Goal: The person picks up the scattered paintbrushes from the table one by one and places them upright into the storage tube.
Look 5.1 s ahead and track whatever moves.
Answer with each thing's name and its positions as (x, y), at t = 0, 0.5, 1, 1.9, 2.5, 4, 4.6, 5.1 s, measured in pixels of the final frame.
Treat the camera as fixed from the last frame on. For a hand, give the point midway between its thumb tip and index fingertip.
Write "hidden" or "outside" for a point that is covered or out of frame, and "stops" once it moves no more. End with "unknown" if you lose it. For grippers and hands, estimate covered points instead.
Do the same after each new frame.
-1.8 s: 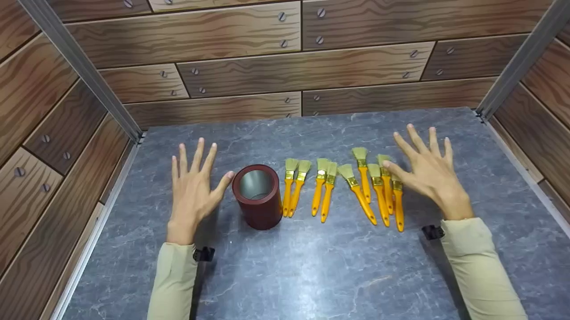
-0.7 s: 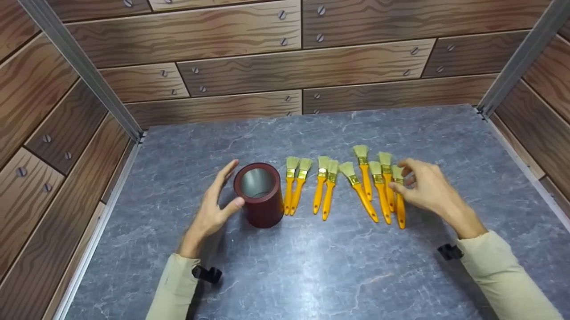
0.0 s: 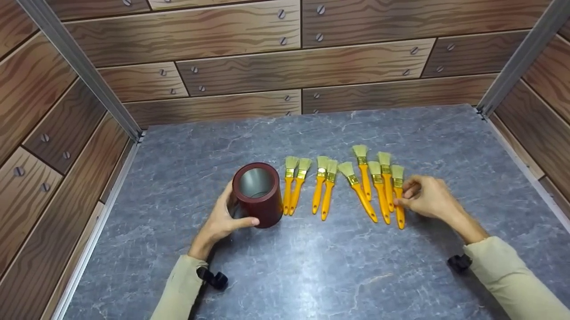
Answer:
yellow-handled paintbrush: (399, 196) (400, 197) (401, 196) (381, 162) (341, 147) (263, 145) (253, 155) (253, 184)
right hand: (402, 200) (403, 199) (403, 200) (385, 176) (348, 161) (273, 158) (263, 166) (266, 165)

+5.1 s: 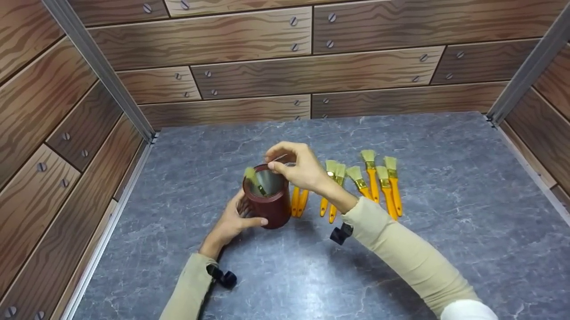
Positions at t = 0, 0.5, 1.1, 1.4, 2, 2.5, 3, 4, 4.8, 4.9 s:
yellow-handled paintbrush: (395, 187) (395, 187) (395, 187) (395, 187) (395, 187) (397, 186) (398, 187) (396, 167) (330, 142) (321, 143)
right hand: (276, 167) (306, 167) (355, 169) (374, 174) (398, 186) (401, 190) (400, 190) (398, 170) (336, 151) (327, 151)

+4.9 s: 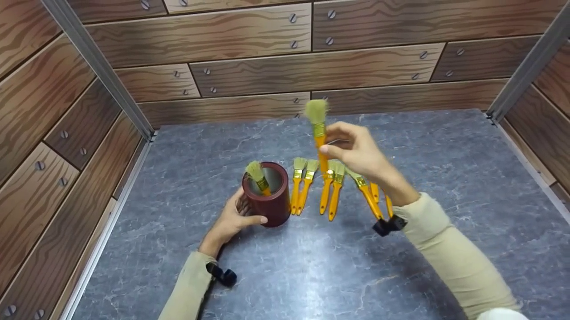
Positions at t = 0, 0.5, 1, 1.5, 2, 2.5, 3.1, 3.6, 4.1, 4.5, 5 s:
yellow-handled paintbrush: (321, 140) (284, 148) (269, 149) (266, 149) (268, 181) stops
right hand: (327, 149) (291, 155) (277, 156) (275, 154) (276, 155) (300, 155) (354, 162) (379, 179) (389, 195) stops

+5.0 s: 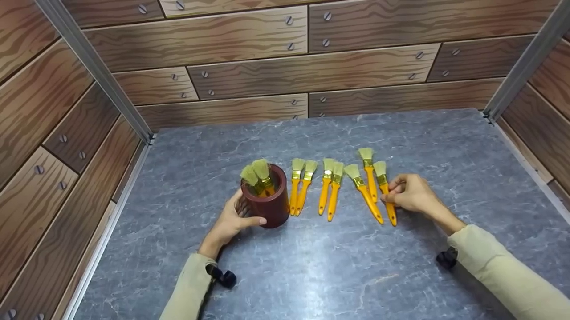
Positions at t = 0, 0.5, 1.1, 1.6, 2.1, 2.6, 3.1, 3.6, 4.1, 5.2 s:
yellow-handled paintbrush: (387, 194) (380, 177) (342, 161) (303, 157) (275, 151) (255, 164) (255, 187) stops
right hand: (390, 198) (383, 182) (348, 174) (310, 170) (282, 164) (264, 176) (260, 183) (278, 174) (318, 169) (371, 175)

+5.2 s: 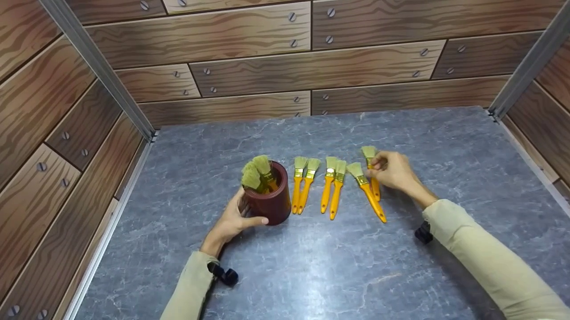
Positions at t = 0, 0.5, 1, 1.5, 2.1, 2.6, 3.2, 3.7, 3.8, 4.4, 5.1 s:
yellow-handled paintbrush: (373, 174) (373, 173) (373, 172) (375, 166) (353, 146) (321, 138) (283, 137) (269, 147) (268, 148) (266, 177) (266, 177)
right hand: (374, 174) (378, 176) (378, 177) (379, 171) (358, 157) (327, 150) (293, 148) (278, 154) (277, 156) (288, 158) (336, 168)

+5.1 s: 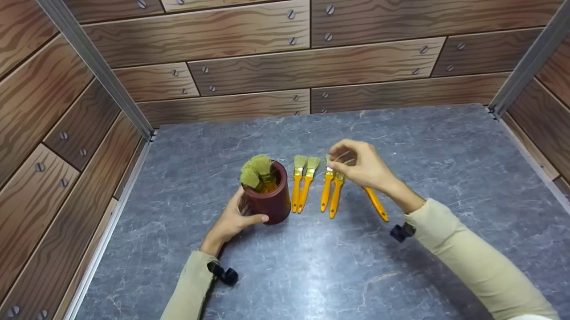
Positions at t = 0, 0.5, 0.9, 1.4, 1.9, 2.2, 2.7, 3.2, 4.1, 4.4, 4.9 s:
yellow-handled paintbrush: (371, 195) (371, 195) (369, 191) (369, 190) (369, 189) (368, 183) (357, 170) (325, 155) (273, 148) (261, 151) (259, 178)
right hand: (336, 166) (364, 182) (374, 195) (374, 196) (375, 194) (372, 188) (361, 177) (331, 166) (283, 158) (272, 160) (267, 166)

